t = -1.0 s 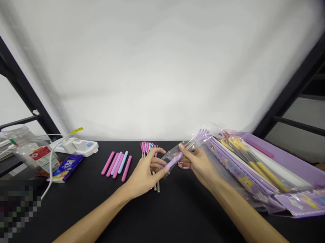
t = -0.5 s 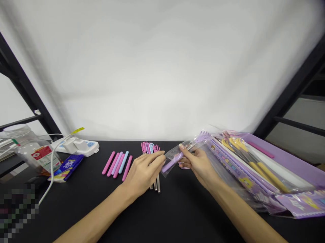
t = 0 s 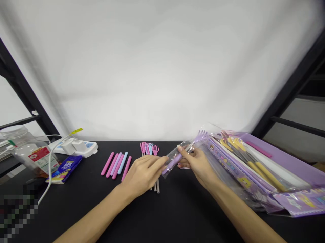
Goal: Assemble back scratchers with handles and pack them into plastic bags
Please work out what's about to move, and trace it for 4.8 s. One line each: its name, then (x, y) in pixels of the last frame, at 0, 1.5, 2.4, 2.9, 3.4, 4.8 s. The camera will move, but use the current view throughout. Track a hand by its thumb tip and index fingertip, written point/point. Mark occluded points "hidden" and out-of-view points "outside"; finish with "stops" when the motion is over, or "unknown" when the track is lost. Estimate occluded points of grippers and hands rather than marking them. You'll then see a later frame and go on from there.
purple back scratcher in clear plastic bag: (185, 151) (189, 146) (195, 155) (191, 159) (181, 157) (170, 201)
left hand: (163, 168)/(170, 160) (167, 173)/(164, 152) (176, 192)/(179, 167) (177, 190)/(176, 189) (182, 184)/(173, 170) (168, 172)/(164, 150)
right hand: (177, 146)/(179, 150) (185, 146)/(185, 145) (205, 131)/(201, 136) (198, 136)/(194, 141) (182, 147)/(179, 141) (181, 169)/(180, 156)

